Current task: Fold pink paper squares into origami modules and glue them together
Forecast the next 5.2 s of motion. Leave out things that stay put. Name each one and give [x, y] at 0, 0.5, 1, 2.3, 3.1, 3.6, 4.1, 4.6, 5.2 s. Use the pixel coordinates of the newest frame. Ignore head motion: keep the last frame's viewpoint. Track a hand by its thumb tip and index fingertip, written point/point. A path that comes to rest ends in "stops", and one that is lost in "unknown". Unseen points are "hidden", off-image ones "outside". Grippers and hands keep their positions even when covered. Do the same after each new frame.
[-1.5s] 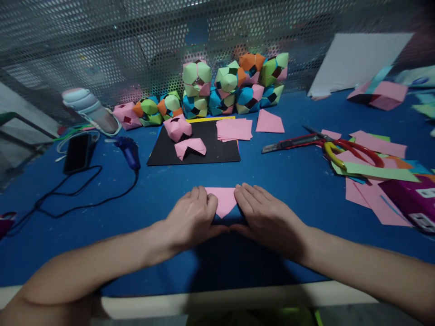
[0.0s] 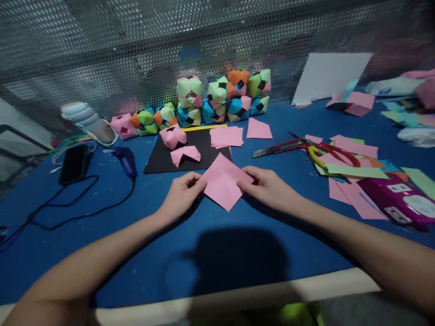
pink paper square: [224, 182] [225, 188] [223, 192] [221, 196] [221, 196] [223, 197] [224, 199] [230, 196] [225, 199]
left hand: [207, 181]/[206, 187] [206, 186]/[207, 189] [200, 184]/[203, 187] [202, 186]/[206, 188] [202, 186]/[206, 189] [212, 202]/[222, 205] [213, 215]/[226, 215] [213, 220]/[225, 217] [216, 220]/[227, 215]
right hand: [239, 182]/[237, 184] [236, 184]/[237, 185] [233, 189]/[223, 179] [237, 196]/[225, 199] [236, 199]/[226, 202] [236, 199]/[225, 202] [236, 200]/[225, 203] [248, 193]/[238, 183] [228, 236]/[222, 197]

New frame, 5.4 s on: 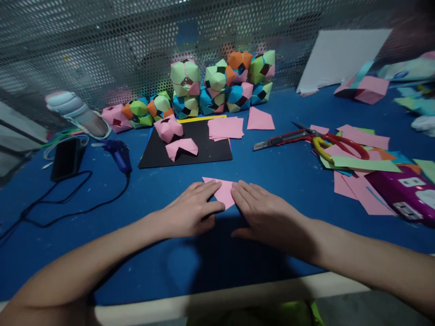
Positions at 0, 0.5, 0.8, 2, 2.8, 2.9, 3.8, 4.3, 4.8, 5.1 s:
pink paper square: [225, 192] [227, 192] [225, 191] [224, 192] [225, 190] [225, 191] [213, 174] [217, 181] [212, 180] [212, 179]
left hand: [212, 216]/[223, 212] [213, 217]/[223, 211] [212, 216]/[223, 208] [224, 216]/[215, 194] [217, 203]/[214, 180] [219, 209]/[218, 180] [203, 182]/[201, 187] [201, 182]/[196, 186] [201, 179]/[205, 167] [204, 185]/[204, 170]
right hand: [231, 232]/[231, 191] [229, 210]/[237, 186] [225, 229]/[225, 195] [222, 220]/[231, 187] [254, 176]/[248, 174] [250, 181]/[240, 172] [230, 181]/[233, 193] [234, 180]/[245, 189] [231, 183]/[239, 191] [233, 178]/[242, 188]

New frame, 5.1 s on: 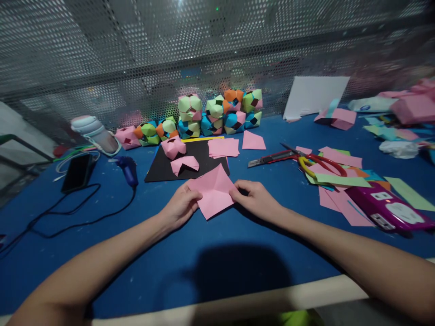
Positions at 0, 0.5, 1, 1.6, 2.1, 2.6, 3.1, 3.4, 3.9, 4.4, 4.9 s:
pink paper square: [213, 191] [204, 186] [213, 192] [217, 196] [221, 199] [222, 208] [222, 214] [222, 214] [222, 214] [222, 208] [219, 201]
left hand: [205, 197]/[206, 183] [202, 189]/[204, 179] [208, 192]/[208, 183] [207, 200]/[202, 193] [209, 201]/[208, 199] [202, 204]/[207, 206] [205, 204]/[210, 205] [202, 204]/[207, 205] [208, 206]/[216, 204] [209, 196]/[211, 199] [214, 197]/[215, 191]
right hand: [231, 191]/[239, 200] [242, 173]/[240, 181] [227, 185]/[225, 185] [231, 196]/[227, 196] [232, 195]/[227, 194] [230, 200]/[219, 193] [234, 203]/[217, 195] [232, 204]/[221, 200] [230, 204]/[217, 199] [231, 196]/[222, 178] [231, 190]/[228, 175]

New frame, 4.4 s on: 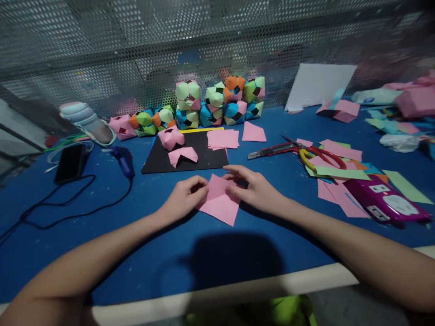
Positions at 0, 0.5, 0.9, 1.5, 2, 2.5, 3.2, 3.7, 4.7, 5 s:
pink paper square: [221, 199] [218, 193] [215, 194] [215, 195] [215, 195] [217, 201] [220, 210] stops
left hand: [208, 188]/[209, 191] [213, 189]/[214, 183] [214, 190]/[212, 182] [211, 194]/[212, 182] [210, 194]/[212, 184] [207, 188]/[216, 188] [218, 196]/[220, 202] [216, 195]/[217, 200] [213, 196]/[214, 202] [215, 198]/[214, 204]
right hand: [230, 187]/[221, 170] [230, 182]/[227, 166] [228, 184]/[226, 168] [226, 185]/[223, 173] [225, 185]/[224, 172] [223, 182]/[227, 183] [223, 193]/[219, 195] [220, 199]/[218, 194] [225, 195]/[222, 200] [222, 198]/[222, 201]

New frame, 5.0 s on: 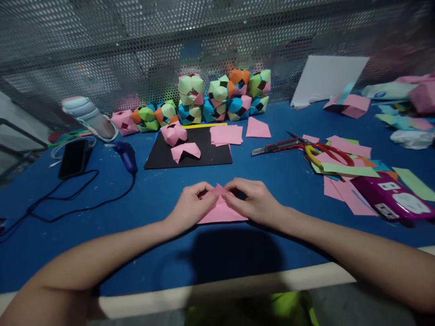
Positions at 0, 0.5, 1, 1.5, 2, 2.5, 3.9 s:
pink paper square: [222, 207] [224, 211] [226, 213] [224, 215] [226, 213] [230, 212] [226, 223]
left hand: [218, 193]/[217, 200] [218, 201]/[223, 200] [222, 205]/[226, 201] [229, 206]/[224, 203] [230, 204]/[226, 201] [226, 204]/[228, 200] [227, 210]/[223, 213]
right hand: [225, 194]/[226, 197] [234, 203]/[222, 202] [239, 207]/[226, 206] [235, 213]/[224, 211] [232, 202]/[229, 204] [237, 198]/[231, 202] [230, 211]/[225, 210]

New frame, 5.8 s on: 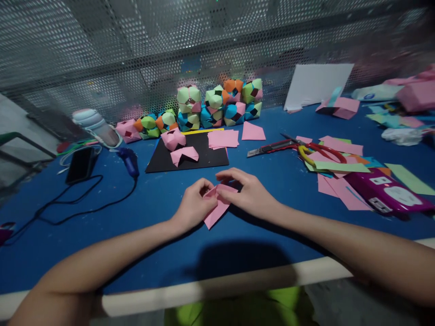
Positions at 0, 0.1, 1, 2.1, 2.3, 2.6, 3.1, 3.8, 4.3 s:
pink paper square: [217, 206] [218, 210] [224, 213] [219, 195] [220, 198] [220, 198] [222, 204] [219, 200] [222, 199]
left hand: [214, 199]/[213, 195] [214, 200]/[215, 197] [222, 202]/[223, 201] [211, 193]/[206, 191] [212, 193]/[207, 192] [213, 195]/[207, 193] [216, 196]/[209, 196] [214, 192]/[208, 194] [213, 194]/[209, 195]
right hand: [220, 191]/[214, 181] [220, 191]/[217, 192] [224, 195]/[222, 198] [225, 186]/[221, 185] [226, 188]/[219, 192] [225, 191]/[214, 191] [225, 190]/[224, 194] [228, 198]/[220, 199] [228, 168]/[221, 182]

